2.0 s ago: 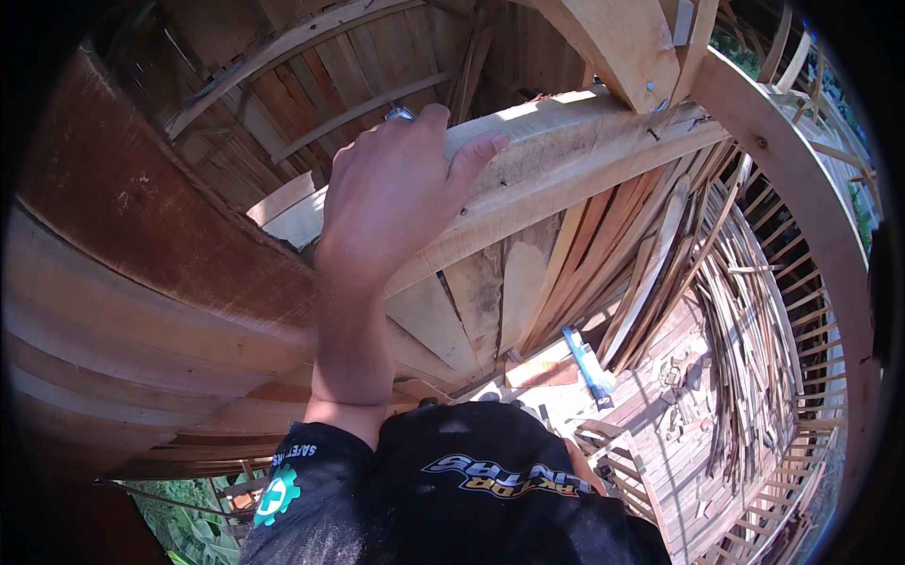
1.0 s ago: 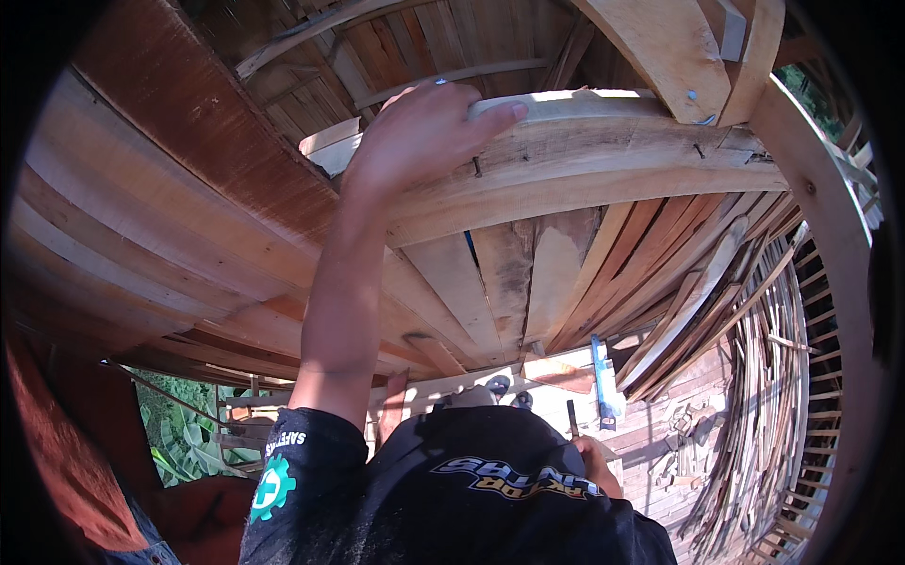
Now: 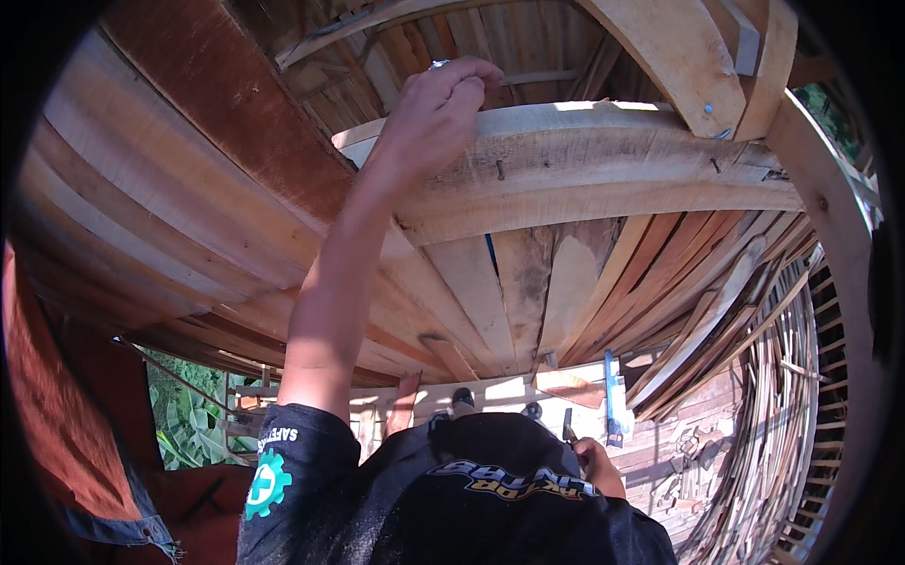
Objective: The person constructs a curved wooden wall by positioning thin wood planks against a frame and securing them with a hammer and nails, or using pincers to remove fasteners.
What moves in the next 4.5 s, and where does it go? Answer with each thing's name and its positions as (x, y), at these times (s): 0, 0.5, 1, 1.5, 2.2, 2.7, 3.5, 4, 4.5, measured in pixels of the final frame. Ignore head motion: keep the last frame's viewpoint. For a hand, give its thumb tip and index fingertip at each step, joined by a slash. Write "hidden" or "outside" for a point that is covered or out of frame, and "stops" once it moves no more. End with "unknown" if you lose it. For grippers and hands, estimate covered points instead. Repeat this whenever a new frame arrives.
hammer with black head and wooden handle: (568, 428) (569, 401) (560, 347) (566, 260) (583, 271) (531, 371) (549, 244) (538, 379) (557, 236)
left hand: (471, 80)/(490, 78) (299, 235)/(284, 198) (246, 253)/(224, 232) (255, 257)/(243, 228) (255, 267)/(251, 238) (257, 269)/(253, 239) (257, 270)/(256, 247) (256, 266)/(254, 245) (257, 261)/(254, 239)
right hand: (582, 466)/(580, 466) (567, 433)/(575, 429) (522, 320)/(534, 314) (509, 260)/(518, 260) (517, 272)/(516, 275) (481, 285)/(484, 287) (490, 268)/(502, 271) (485, 318)/(499, 308) (505, 273)/(507, 276)

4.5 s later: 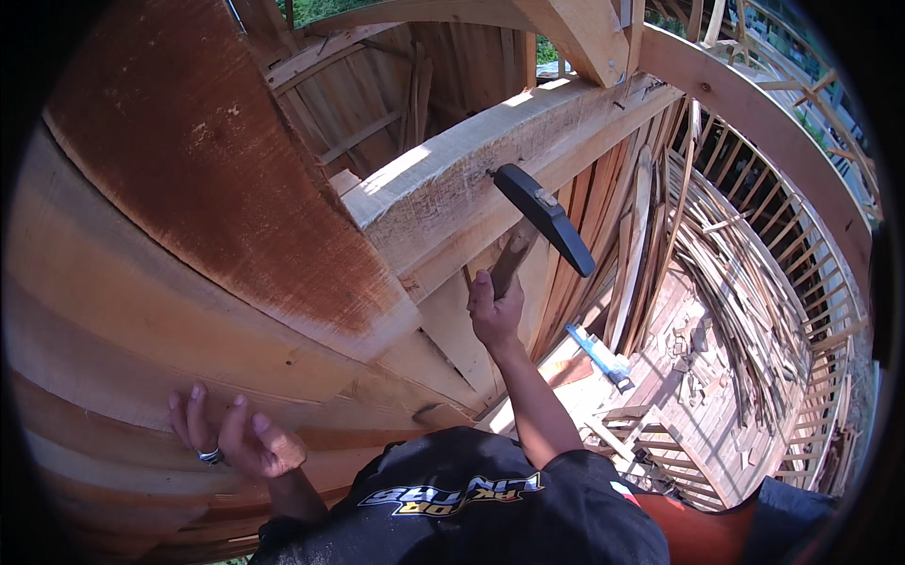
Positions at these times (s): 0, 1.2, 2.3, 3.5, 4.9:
hammer with black head and wooden handle: (526, 234) (539, 244) (625, 399) (594, 411) (590, 453)
left hand: (255, 424)/(234, 399) (277, 444)/(260, 419) (452, 156)/(397, 133) (508, 157)/(441, 140) (494, 143)/(450, 100)
right hand: (502, 293)/(500, 297) (499, 290)/(502, 296) (622, 422)/(626, 429) (598, 437)/(604, 440) (580, 472)/(580, 469)

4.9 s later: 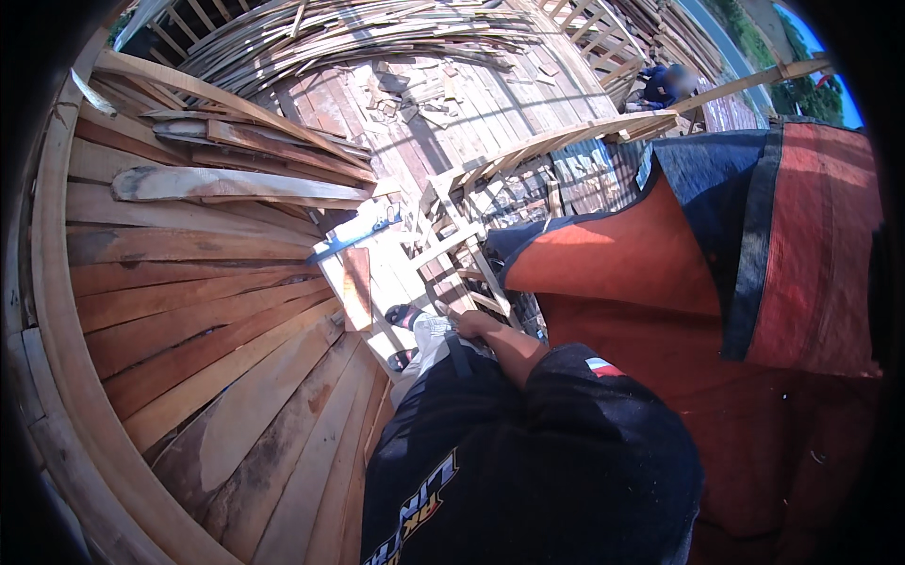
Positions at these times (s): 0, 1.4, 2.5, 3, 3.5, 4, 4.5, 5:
hammer with black head and wooden handle: (447, 312) (443, 291) (437, 271) (437, 276) (441, 275) (438, 274) (461, 304) (462, 303)
right hand: (464, 332)/(461, 327) (455, 305)/(462, 307) (462, 277)/(463, 283) (463, 284)/(464, 291) (468, 282)/(470, 286) (468, 288)/(468, 290) (484, 328)/(485, 322) (483, 323)/(486, 320)

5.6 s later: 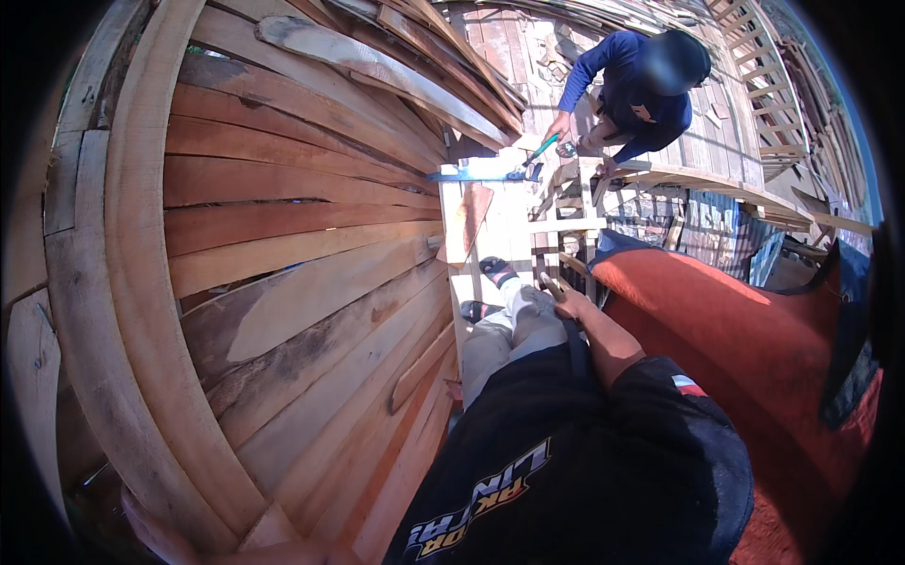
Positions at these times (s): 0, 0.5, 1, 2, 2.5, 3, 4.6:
hammer with black head and wooden handle: (550, 284) (544, 284) (508, 265) (477, 259) (477, 258) (477, 258) hidden
green-handled pincers: (542, 148) (542, 148) (542, 148) (542, 148) (542, 148) (511, 222) (199, 187)
left hand: (128, 492)/(125, 477) (120, 506)/(115, 491) (412, 363)/(403, 349) (485, 354)/(473, 348) (478, 346)/(466, 339) (479, 337)/(467, 332) (195, 296)/(228, 279)
right hand: (556, 306)/(561, 306) (556, 311)/(559, 310) (520, 290)/(524, 285) (481, 260)/(487, 256) (511, 220)/(508, 215) (516, 236)/(520, 229) (180, 223)/(155, 170)

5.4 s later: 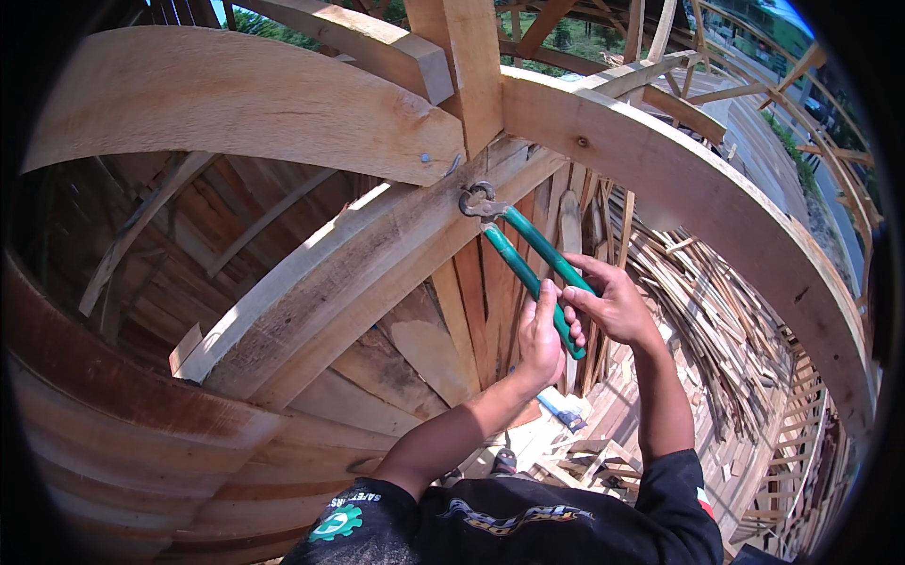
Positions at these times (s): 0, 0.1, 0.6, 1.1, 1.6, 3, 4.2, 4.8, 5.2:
green-handled pincers: (525, 256) (525, 257) (523, 257) (534, 253) (512, 266) (507, 268) (530, 248) (556, 216) (545, 241)
left hand: (542, 283)/(559, 296) (542, 284)/(560, 296) (519, 239)/(542, 226) (533, 228)/(549, 229) (515, 242)/(535, 252) (512, 246)/(531, 256) (537, 226)/(555, 232) (565, 207)/(581, 214) (562, 247)/(570, 243)
right hand: (567, 293)/(560, 262) (566, 293)/(560, 263) (563, 295)/(559, 263) (575, 284)/(572, 273) (544, 328)/(535, 315) (536, 340)/(537, 325) (571, 307)/(573, 254) (611, 271)/(609, 227) (566, 325)/(573, 262)

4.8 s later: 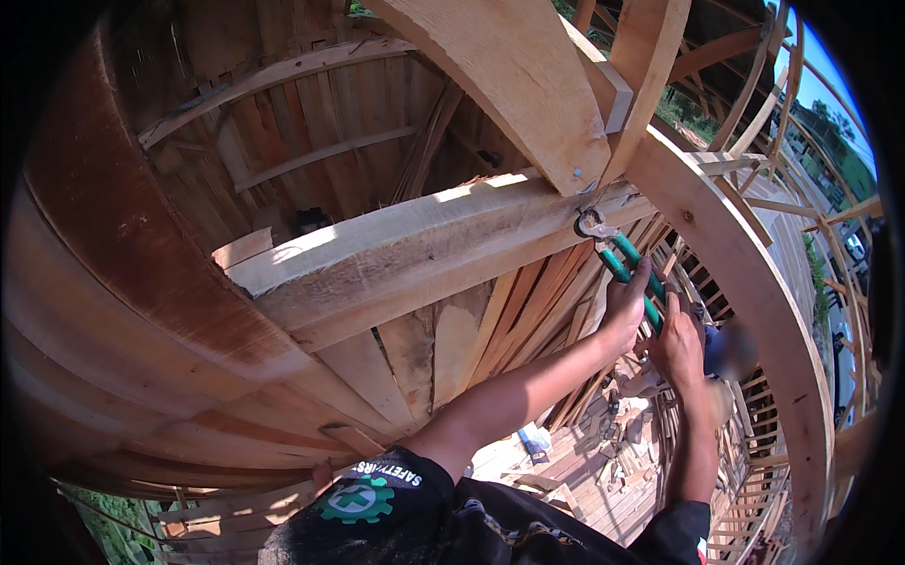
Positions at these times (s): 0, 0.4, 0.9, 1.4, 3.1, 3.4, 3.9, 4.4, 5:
hammer with black head and wooden handle: hidden hidden hidden hidden (448, 446) (448, 446) (448, 446) (455, 451) (489, 436)
green-handled pincers: (624, 263) (609, 281) (591, 291) (613, 319) (491, 476) (496, 455) stops
left hand: (641, 259)/(650, 269) (626, 292)/(630, 290) (594, 302)/(579, 298) (544, 267)/(539, 236) (482, 288)/(451, 232) (457, 401)/(441, 373) (440, 407)/(423, 385) (441, 394)/(422, 370) (388, 135)/(323, 76)
right hand: (655, 327)/(666, 289) (604, 361)/(633, 308) (559, 347)/(581, 309) (605, 330)/(586, 341) (484, 480)/(483, 489) (485, 459)/(490, 466) (471, 456)/(474, 459) (460, 449)/(456, 458) (471, 447)/(472, 449)

